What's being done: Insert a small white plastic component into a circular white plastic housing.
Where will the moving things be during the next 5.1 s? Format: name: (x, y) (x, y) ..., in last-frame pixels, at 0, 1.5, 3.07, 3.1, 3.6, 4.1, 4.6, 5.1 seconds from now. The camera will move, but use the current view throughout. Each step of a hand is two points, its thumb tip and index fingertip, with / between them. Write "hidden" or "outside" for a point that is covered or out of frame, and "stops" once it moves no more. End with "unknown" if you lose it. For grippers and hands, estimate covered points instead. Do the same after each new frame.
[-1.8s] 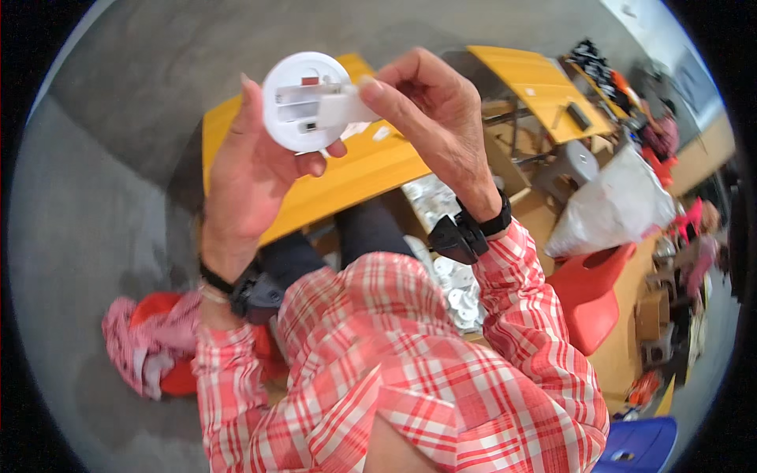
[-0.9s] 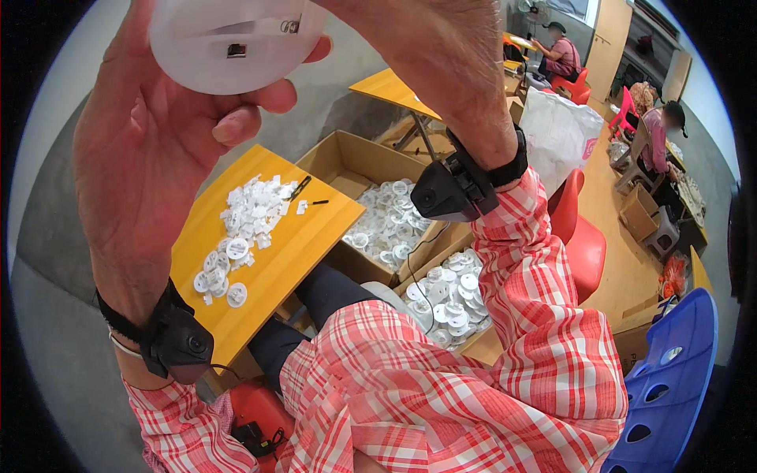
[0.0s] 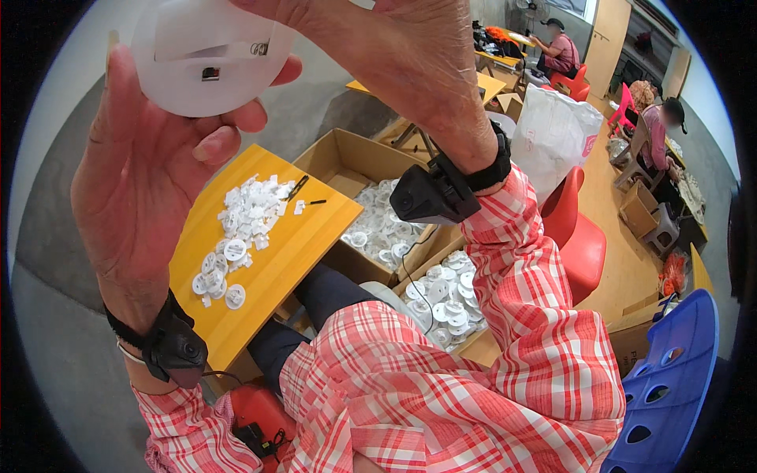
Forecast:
round white plastic housing: (211, 50) (158, 159) (171, 181) (171, 181) (184, 175) (174, 192) (175, 193) (175, 200)
small white plastic cover: (207, 28) (157, 151) (168, 177) (166, 177) (187, 158) (177, 188) (172, 193) (175, 198)
left hand: (103, 65)/(235, 16) (101, 181)/(164, 135) (118, 204)/(180, 170) (117, 204)/(183, 172) (126, 196)/(197, 160) (126, 220)/(185, 170) (126, 219)/(185, 172) (122, 219)/(178, 171)
right hand: outside (169, 136)/(182, 111) (174, 158)/(180, 145) (174, 157)/(181, 146) (204, 133)/(207, 123) (195, 159)/(194, 152) (189, 168)/(187, 159) (193, 172)/(183, 166)

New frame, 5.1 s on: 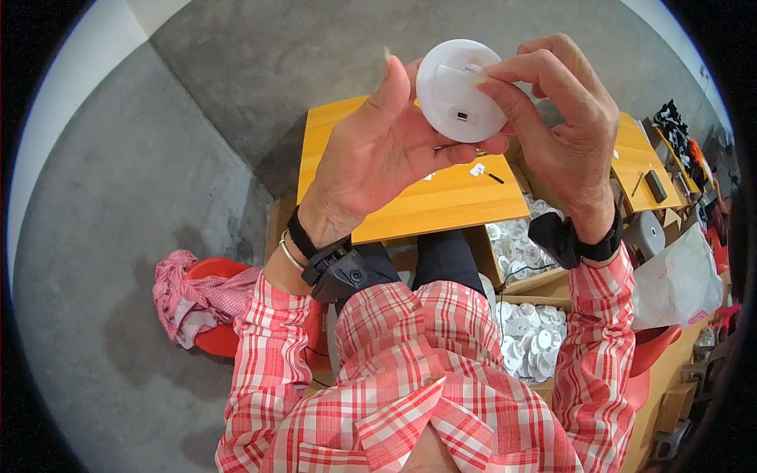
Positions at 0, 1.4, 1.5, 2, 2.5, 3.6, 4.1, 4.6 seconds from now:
round white plastic housing: (464, 91) (447, 109) (446, 90) (433, 104) (432, 112) (568, 285) hidden hidden
small white plastic cover: (460, 89) (447, 104) (446, 86) (435, 103) (435, 108) hidden hidden hidden
left hand: (390, 58)/(473, 67) (453, 96)/(441, 85) (451, 71)/(439, 65) (414, 80)/(437, 99) (437, 96)/(433, 96) (364, 185)/(351, 171) (373, 187)/(363, 172) (347, 190)/(366, 187)
right hand: (496, 84)/(499, 72) (463, 118)/(470, 95) (465, 98)/(468, 81) (471, 101)/(454, 90) (450, 122)/(453, 99) (569, 290)/(563, 298) (557, 288)/(558, 290) (426, 174)/(431, 158)

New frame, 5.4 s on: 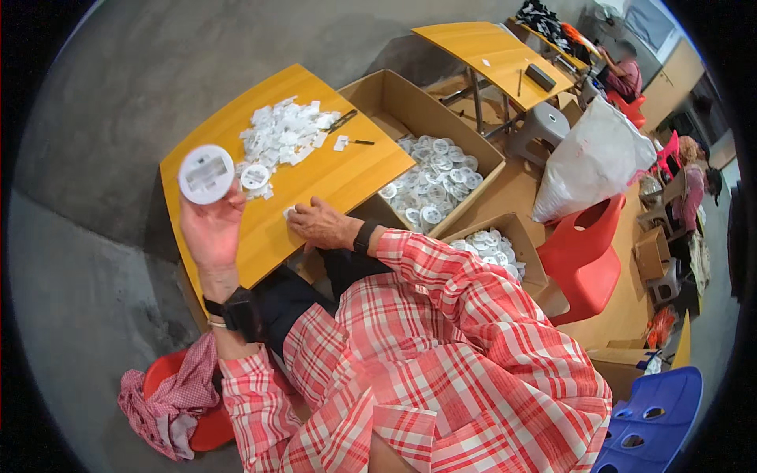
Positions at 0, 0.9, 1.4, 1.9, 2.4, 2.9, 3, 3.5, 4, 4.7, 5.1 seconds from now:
round white plastic housing: (207, 174) (227, 186) (216, 181) (210, 187) (258, 182) (263, 192) (271, 192) (271, 188) (224, 224) (219, 259) (212, 280)
small white plastic cover: (290, 213) (285, 155) (285, 69) (238, 88) (233, 131) (228, 134) (230, 134) (231, 141) (242, 153) (260, 172) (287, 136)
left hand: (182, 183)/(205, 161) (160, 193)/(186, 163) (136, 160)/(184, 127) (126, 171)/(179, 125) (166, 148)/(217, 106) (178, 153)/(216, 115) (184, 154)/(222, 118) (193, 166)/(228, 127) (193, 171)/(236, 140) (194, 188)/(237, 159) (193, 201)/(237, 161)
right hand: (304, 250)/(297, 225) (302, 187)/(303, 182) (289, 67)/(267, 42) (245, 92)/(252, 61) (235, 125)/(219, 100) (221, 121)/(209, 95) (227, 119)/(219, 104) (235, 129)/(233, 111) (271, 133)/(256, 133) (304, 111)/(277, 130) (297, 117)/(300, 120)

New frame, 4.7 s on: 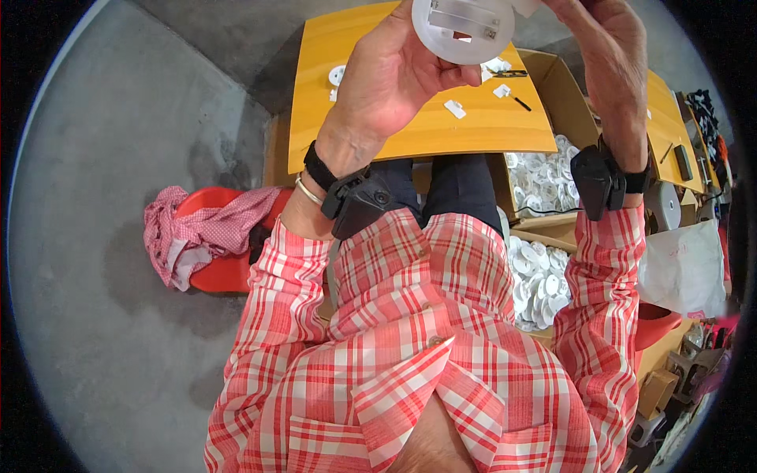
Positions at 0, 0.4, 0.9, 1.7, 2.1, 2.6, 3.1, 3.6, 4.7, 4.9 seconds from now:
round white plastic housing: (462, 19) (453, 25) (406, 36) (488, 4) outside hidden outside (442, 23) (434, 53) (437, 53)
small white plastic cover: (525, 6) (536, 12) (468, 76) (500, 12) outside hidden outside (457, 10) (431, 50) (433, 49)
left hand: outside outside (386, 61)/(395, 21) outside outside unknown
right hand: (618, 4)/outside (562, 5)/(556, 11) (481, 59)/(465, 69) outside/(520, 3) outside unknown

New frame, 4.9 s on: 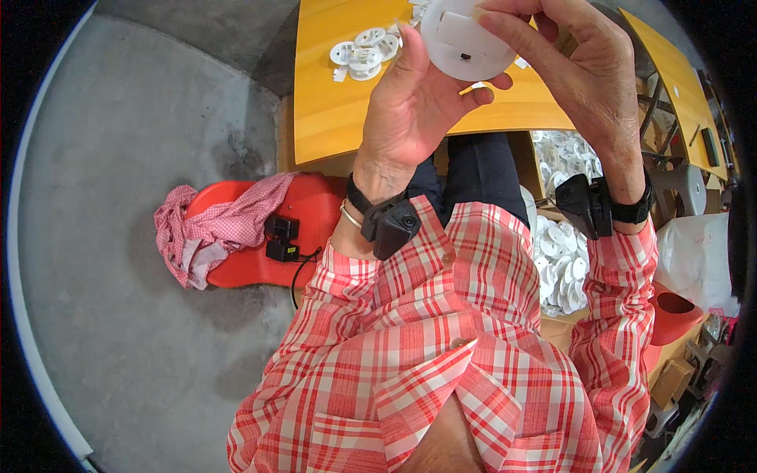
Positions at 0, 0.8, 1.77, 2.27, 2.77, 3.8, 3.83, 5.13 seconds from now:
round white plastic housing: (470, 34) (479, 54) (460, 56) (467, 54) (465, 68) (468, 72) (467, 72) hidden
small white plastic cover: (468, 32) (477, 48) (461, 53) (468, 51) (467, 68) (468, 71) (466, 71) hidden
left hand: (384, 23)/(474, 16) (423, 17)/(468, 13) (460, 28)/(455, 26) (468, 35)/(458, 39) (438, 31)/(468, 68) (455, 47)/(466, 69) (451, 45)/(466, 68) (390, 39)/(367, 14)
right hand: (490, 21)/(496, 14) (497, 45)/(513, 41) (482, 67)/(483, 40) (482, 60)/(487, 43) (503, 62)/(481, 60) (502, 67)/(482, 64) (503, 66)/(480, 62) (593, 278)/(588, 286)

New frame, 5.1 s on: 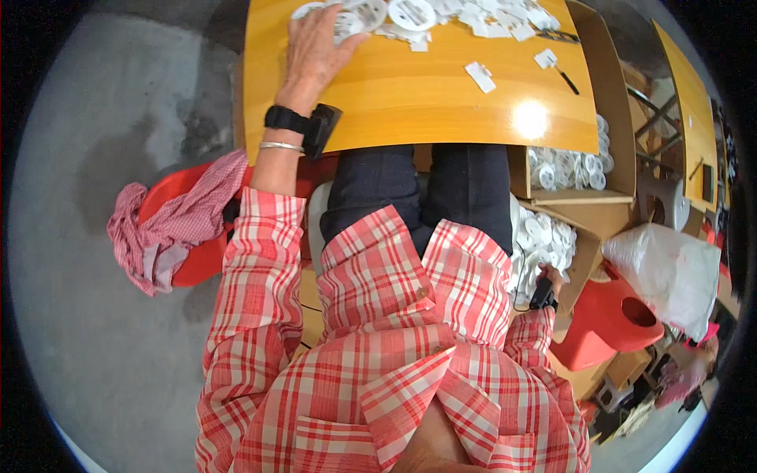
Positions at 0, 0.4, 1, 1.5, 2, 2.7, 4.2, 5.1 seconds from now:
round white plastic housing: (347, 24) (332, 31) (409, 84) (415, 97) (413, 100) (417, 105) (429, 110) (433, 112)
small white plastic cover: (480, 77) (480, 77) (475, 88) (492, 101) (500, 104) (497, 106) (492, 120) (456, 124)
left hand: (362, 36)/(340, 5) (352, 42)/(335, 15) (364, 65)/(412, 69) (369, 80)/(407, 76) (365, 78)/(416, 77) (375, 93)/(421, 93) (404, 113)/(425, 94) (391, 100)/(424, 89)
right hand: (546, 262)/(541, 270) (608, 213)/(607, 212) (469, 100)/(488, 81) (498, 104)/(500, 93) (502, 110)/(503, 96) (498, 117)/(502, 95) (503, 118)/(498, 109) (465, 119)/(457, 116)

